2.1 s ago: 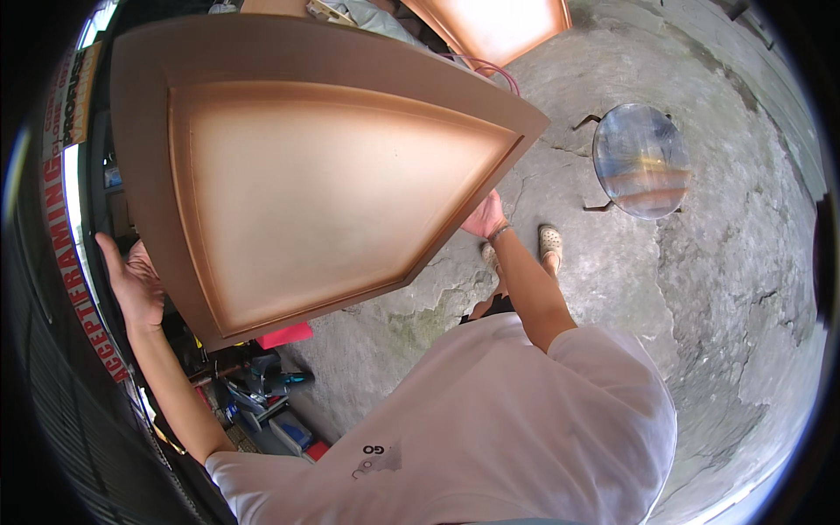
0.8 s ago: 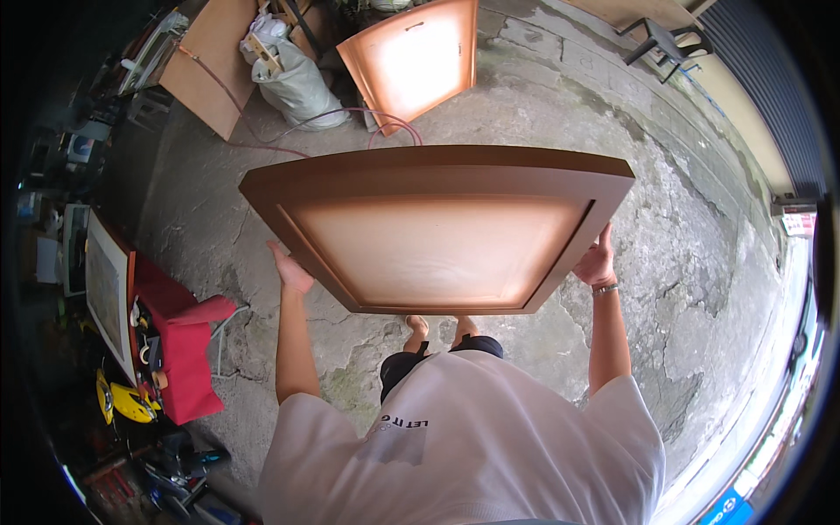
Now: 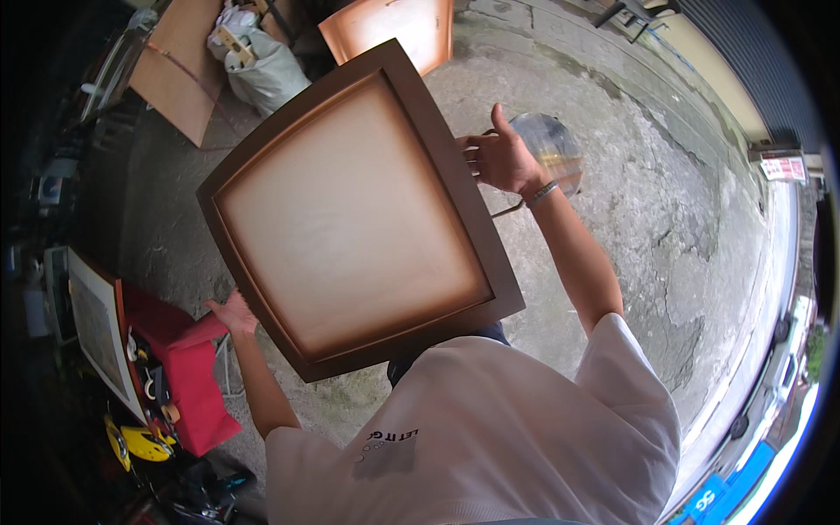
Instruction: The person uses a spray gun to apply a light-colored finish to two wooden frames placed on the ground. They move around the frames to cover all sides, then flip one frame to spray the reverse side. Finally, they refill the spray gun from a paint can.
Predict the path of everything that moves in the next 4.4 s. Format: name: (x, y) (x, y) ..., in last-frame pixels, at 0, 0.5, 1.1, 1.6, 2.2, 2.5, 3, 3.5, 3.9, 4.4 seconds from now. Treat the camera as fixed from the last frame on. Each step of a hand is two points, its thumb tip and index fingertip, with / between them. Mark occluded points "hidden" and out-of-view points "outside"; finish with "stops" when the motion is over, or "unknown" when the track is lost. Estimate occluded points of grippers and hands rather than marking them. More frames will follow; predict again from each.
brown wooden frame with cream panel: (352, 220) (484, 169) (542, 166) (531, 148) stops
spray gun with metal cup: hidden hidden hidden hidden hidden (155, 31) (163, 27) (125, 29) (59, 106) (79, 93)
round metal spray cup lid: hidden hidden hidden hidden hidden hidden (168, 3) outside hidden (98, 74)
red air hose: (270, 131) (270, 131) (270, 131) (270, 131) (270, 131) (270, 131) (270, 131) (266, 128) (180, 139) (197, 136)
left hand: (205, 297)/(247, 270) (317, 129)/(361, 145) (459, 96)/(480, 121) (451, 100)/(462, 124) (326, 324)/(339, 336) (258, 278)/(275, 281) (199, 266)/(213, 267) (136, 225)/(144, 225) (67, 133)/(73, 113) (79, 95)/(81, 93)
right hand: (506, 105)/(454, 150) (615, 163)/(576, 169) (624, 182)/(600, 189) (628, 187)/(610, 190) (471, 219)/(471, 232) (310, 137)/(319, 140) (171, 46)/(179, 38) (142, 51)/(154, 35) (82, 121)/(85, 118) (93, 122)/(98, 112)

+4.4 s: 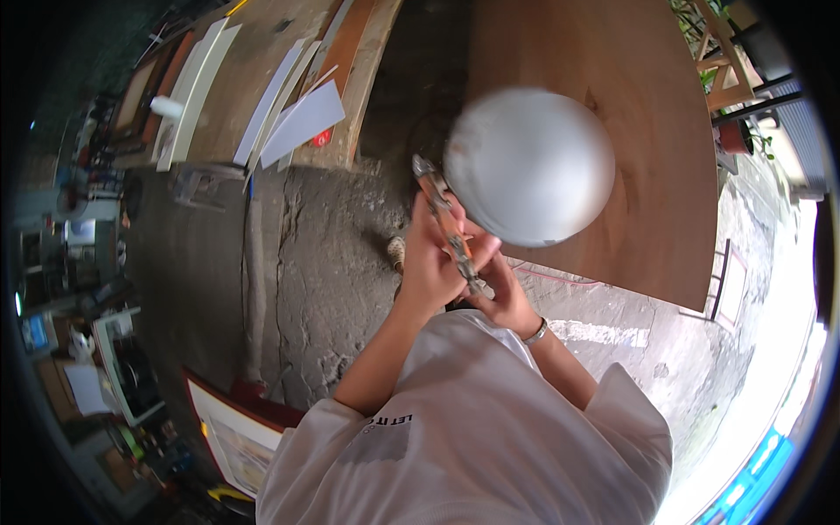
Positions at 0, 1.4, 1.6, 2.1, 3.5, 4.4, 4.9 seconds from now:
spray gun with metal cup: (472, 210) outside outside hidden hidden outside outside
round metal spray cup lid: (532, 164) outside outside hidden hidden outside outside
red air hose: (551, 276) outside outside outside outside outside outside
left hand: (495, 230)/(453, 199) outside outside outside unknown
right hand: (467, 287)/(473, 258) (509, 44)/(511, 52) (513, 28)/(514, 36) outside outside outside outside

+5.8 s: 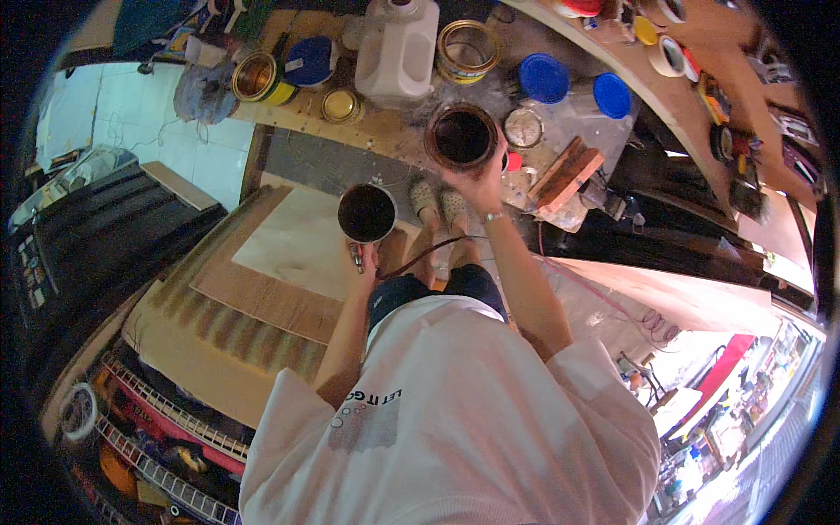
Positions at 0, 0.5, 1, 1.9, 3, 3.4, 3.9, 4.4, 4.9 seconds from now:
spray gun with metal cup: (365, 223) (368, 196) (428, 196) (517, 205) (512, 211) (509, 212) (474, 207) (386, 215) (367, 233)
open yellow and green can of dark paint: (463, 136) (542, 183) (606, 229) (679, 247) (689, 259) (686, 262) (612, 209) (490, 128) (454, 116)
red air hose: (433, 248) (436, 256) (467, 255) (571, 301) (578, 304) (576, 305) (468, 258) (436, 248) (435, 250)
left hand: (369, 239)/(362, 241) (377, 217)/(369, 214) (412, 216)/(400, 200) (492, 217)/(485, 201) (489, 221)/(484, 203) (486, 222)/(480, 206) (452, 215)/(446, 195) (375, 228)/(361, 209) (361, 248)/(352, 233)
right hand: (434, 163)/(489, 119) (488, 228)/(575, 156) (557, 249)/(659, 202) (673, 236)/(726, 226) (676, 250)/(698, 255) (669, 244)/(704, 255) (564, 241)/(677, 160) (457, 163)/(515, 112) (443, 154)/(489, 110)

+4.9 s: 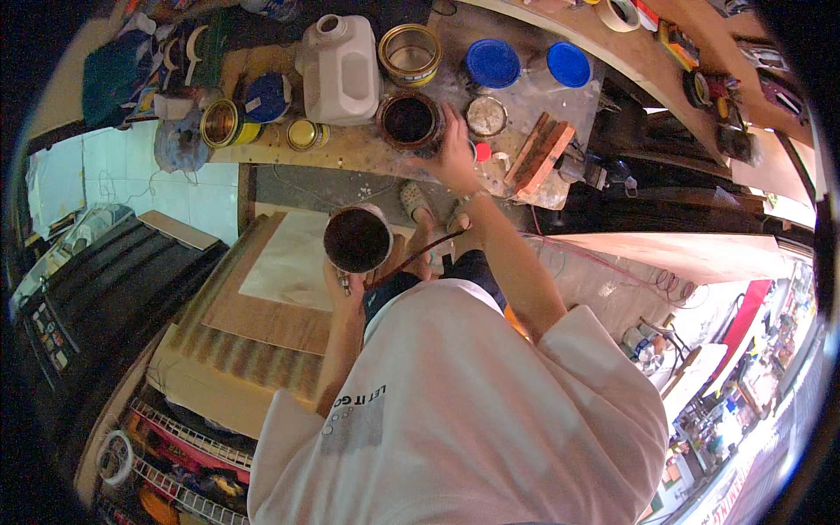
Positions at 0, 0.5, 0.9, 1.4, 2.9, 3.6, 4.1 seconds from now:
spray gun with metal cup: (354, 247) (390, 229) (476, 232) (610, 312) (697, 376) (732, 337) (751, 315)
round metal spray cup lid: hidden hidden (583, 200) (645, 350) (692, 377) (733, 334) (754, 313)
red air hose: (423, 251) (451, 239) (572, 294) (686, 354) (698, 377) (725, 346) (739, 323)
left hand: (351, 262)/(341, 249) (379, 245)/(361, 218) (451, 237)/(446, 213) (602, 314)/(602, 296) (698, 379)/(696, 374) (733, 339)/(730, 336) (751, 317)/(748, 314)
right hand: (409, 158)/(444, 106) (450, 158)/(443, 136) (561, 214)/(608, 186) (630, 377)/(669, 373) (678, 452)/(698, 428) (706, 380)/(707, 375) (714, 361)/(711, 358)

